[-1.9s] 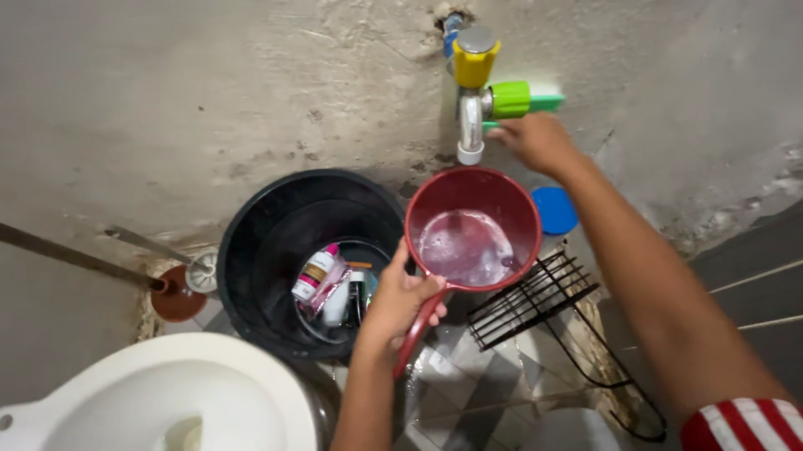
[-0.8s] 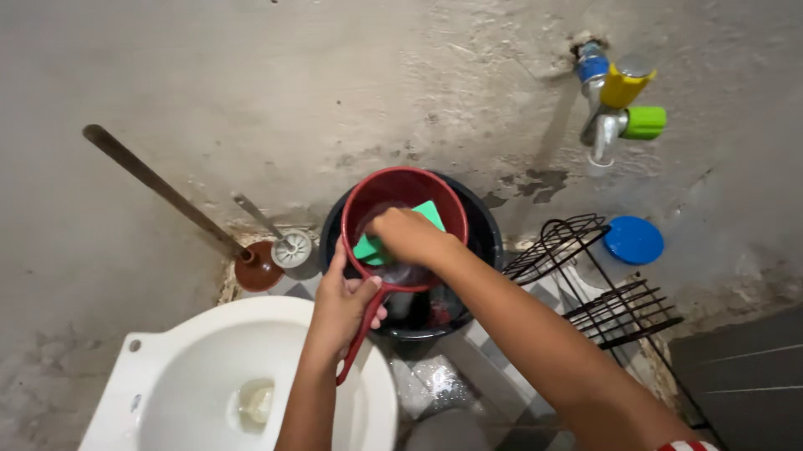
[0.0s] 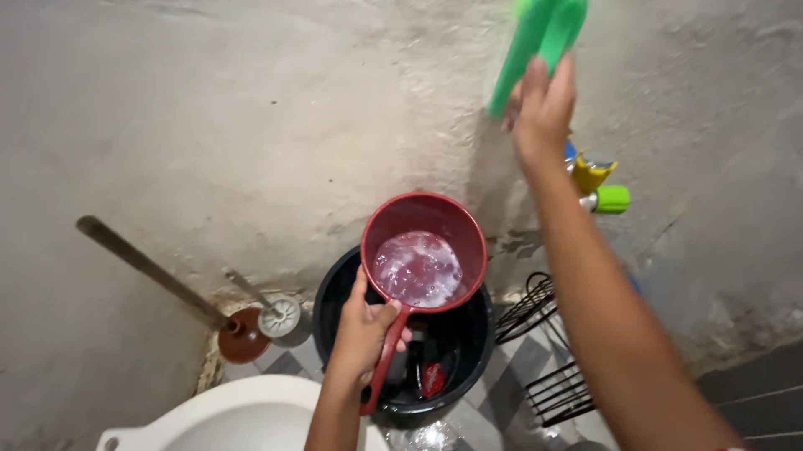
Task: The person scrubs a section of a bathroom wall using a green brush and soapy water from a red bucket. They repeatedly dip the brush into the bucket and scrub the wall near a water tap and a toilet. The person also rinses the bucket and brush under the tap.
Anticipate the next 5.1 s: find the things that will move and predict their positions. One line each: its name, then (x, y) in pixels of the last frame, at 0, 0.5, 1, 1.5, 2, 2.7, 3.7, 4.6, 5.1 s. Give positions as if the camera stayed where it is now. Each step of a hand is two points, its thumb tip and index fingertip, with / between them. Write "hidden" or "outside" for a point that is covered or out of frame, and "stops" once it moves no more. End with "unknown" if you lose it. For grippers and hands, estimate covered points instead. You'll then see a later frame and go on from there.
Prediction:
red plastic dipper: (423, 253) (431, 236) (413, 227) (408, 221) (403, 221) (350, 226) (312, 245) (357, 237) (400, 214)
green scrub brush: (534, 44) (448, 18) (382, 49) (391, 26) (383, 37) (321, 78) (276, 46) (424, 124) (481, 55)
left hand: (396, 304)/(366, 263) (402, 289)/(371, 247) (391, 281)/(362, 243) (387, 277)/(358, 240) (379, 280)/(345, 244) (334, 287)/(296, 254) (299, 308)/(258, 282) (345, 295)/(310, 261) (384, 275)/(345, 239)
right hand: (536, 60)/(529, 50) (441, 48)/(443, 61) (374, 68)/(377, 75) (378, 53)/(390, 62) (364, 58)/(376, 64) (302, 104)/(321, 97) (250, 70)/(279, 76) (403, 148)/(420, 142) (460, 70)/(482, 81)

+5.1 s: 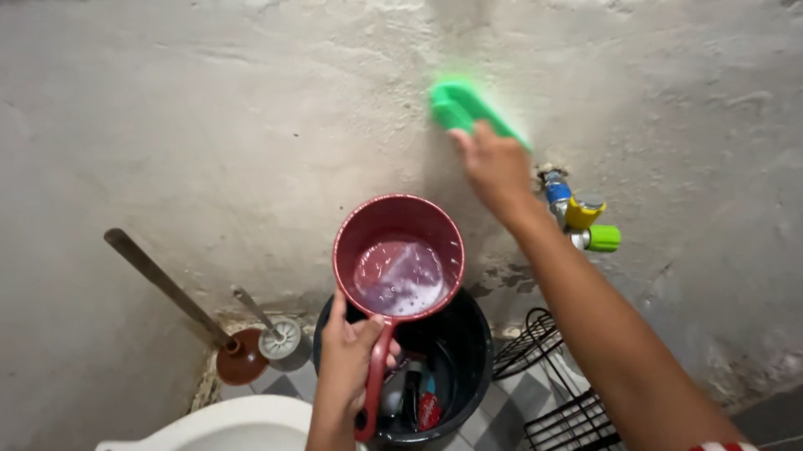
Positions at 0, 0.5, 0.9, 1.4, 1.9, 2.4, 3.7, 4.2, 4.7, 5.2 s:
red plastic dipper: (398, 258) (413, 242) (423, 229) (454, 235) (469, 232) (459, 231) (426, 254) (399, 259) (398, 268) (435, 304)
green scrub brush: (474, 118) (450, 36) (531, 10) (753, 18) (549, 96) (555, 85) (604, 5) (521, 163) (481, 175) (468, 284)
left hand: (381, 318)/(344, 282) (394, 304)/(354, 265) (402, 292)/(359, 252) (429, 296)/(383, 252) (445, 297)/(406, 248) (439, 298)/(400, 251) (403, 319)/(363, 272) (373, 319)/(334, 273) (380, 333)/(336, 293) (424, 369)/(390, 305)
right hand: (456, 130)/(475, 140) (424, 66)/(446, 83) (522, 38)/(542, 52) (752, 7)/(762, 35) (524, 135)/(553, 130) (535, 123)/(564, 120) outside/(601, 34) (522, 166)/(516, 177) (479, 180)/(477, 188) (463, 292)/(462, 276)

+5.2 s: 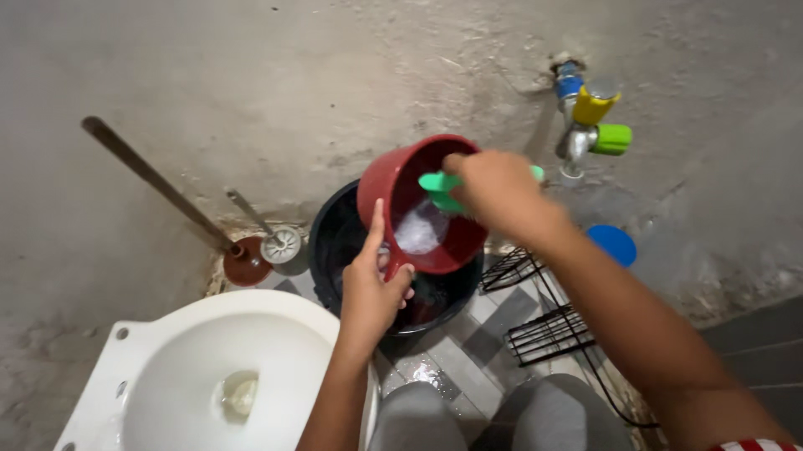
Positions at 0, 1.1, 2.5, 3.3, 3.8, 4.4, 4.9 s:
red plastic dipper: (427, 205) (468, 151) (485, 125) (501, 144) (500, 153) (486, 138) (433, 143)
green scrub brush: (467, 188) outside outside outside outside outside outside
left hand: (408, 271)/(376, 201) (439, 220)/(398, 168) (454, 196)/(406, 144) (467, 211)/(420, 157) (467, 217)/(426, 159) (455, 204)/(409, 151) (407, 209)/(362, 161)
right hand: (461, 196)/(462, 179) outside outside outside outside outside outside

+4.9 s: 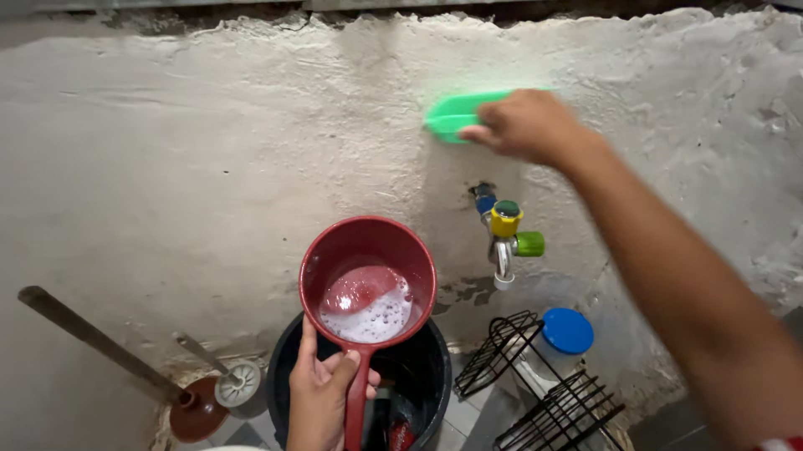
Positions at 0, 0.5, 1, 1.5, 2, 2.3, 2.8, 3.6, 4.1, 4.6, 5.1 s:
red plastic dipper: (368, 283) (337, 285) (295, 293) (272, 293) (256, 314) (246, 322) (243, 309) (303, 304) (338, 316) (393, 324) (399, 309)
green scrub brush: (477, 114) (468, 114) (425, 156) (370, 187) (319, 218) (320, 128) (345, 137) (396, 141) (383, 253) (404, 324) (409, 217)
left hand: (354, 349)/(308, 310) (324, 355)/(281, 315) (283, 365)/(234, 330) (263, 373)/(211, 341) (248, 387)/(196, 355) (235, 395)/(188, 367) (230, 383)/(179, 356) (288, 377)/(241, 343) (325, 381)/(283, 345) (384, 395)/(340, 338) (391, 365)/(341, 332)
right hand: (465, 140)/(491, 141) (454, 165)/(476, 157) (424, 196)/(428, 187) (359, 226)/(371, 213) (300, 249)/(323, 241) (296, 157)/(329, 161) (320, 168)/(347, 161) (377, 167)/(400, 180) (387, 251)/(397, 257) (383, 323)/(389, 314) (420, 217)/(430, 217)

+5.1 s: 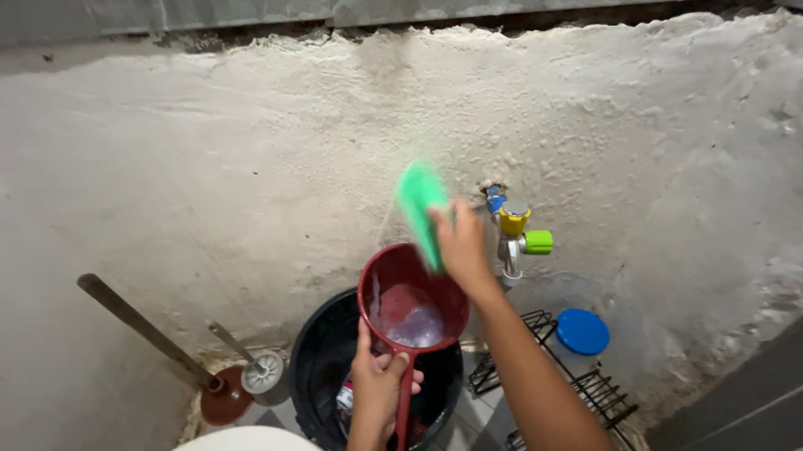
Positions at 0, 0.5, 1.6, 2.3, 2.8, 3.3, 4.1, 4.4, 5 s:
red plastic dipper: (414, 299) (374, 298) (322, 313) (280, 326) (255, 341) (239, 359) (298, 326) (317, 311) (346, 295)
green scrub brush: (424, 213) (480, 170) (433, 206) (378, 205) (378, 246) (337, 279) (419, 221) (401, 252) (427, 234)
left hand: (405, 351)/(360, 320) (365, 356)/(317, 320) (314, 375)/(263, 349) (278, 392)/(227, 369) (254, 410)/(199, 385) (236, 426)/(181, 405) (297, 388)/(245, 370) (318, 374)/(267, 352) (342, 358)/(292, 330)
right hand: (435, 213)/(445, 213) (478, 186)/(473, 197) (431, 226)/(436, 233) (372, 223)/(381, 232) (366, 266)/(375, 268) (327, 296)/(338, 298) (408, 247)/(420, 250) (401, 273)/(406, 277) (412, 255)/(428, 260)

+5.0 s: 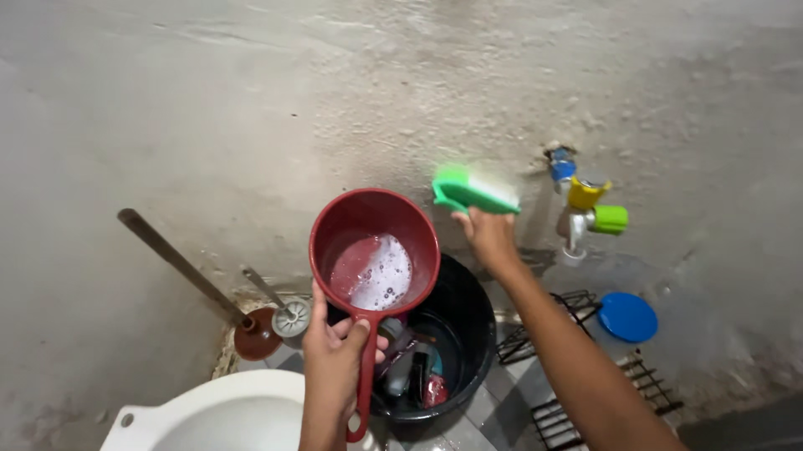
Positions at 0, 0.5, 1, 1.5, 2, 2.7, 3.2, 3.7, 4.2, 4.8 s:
red plastic dipper: (375, 253) (404, 256) (433, 270) (427, 289) (462, 302) (452, 283) (464, 279) (486, 279) (461, 270) (337, 295)
green scrub brush: (474, 192) (512, 186) (542, 189) (531, 288) (497, 306) (587, 201) (602, 198) (604, 215) (542, 235) (442, 237)
left hand: (365, 323)/(313, 284) (394, 327)/(343, 282) (421, 337)/(373, 288) (415, 352)/(368, 307) (450, 363)/(409, 309) (436, 349)/(390, 297) (446, 344)/(401, 292) (465, 345)/(421, 288) (442, 338)/(398, 288) (322, 369)/(271, 327)
right hand: (454, 215)/(470, 222) (509, 204)/(500, 208) (542, 216)/(529, 209) (520, 298)/(532, 288) (450, 298)/(453, 295) (581, 233)/(576, 214) (592, 234)/(589, 225) (578, 246)/(586, 241) (553, 260)/(557, 256) (424, 256)/(441, 253)

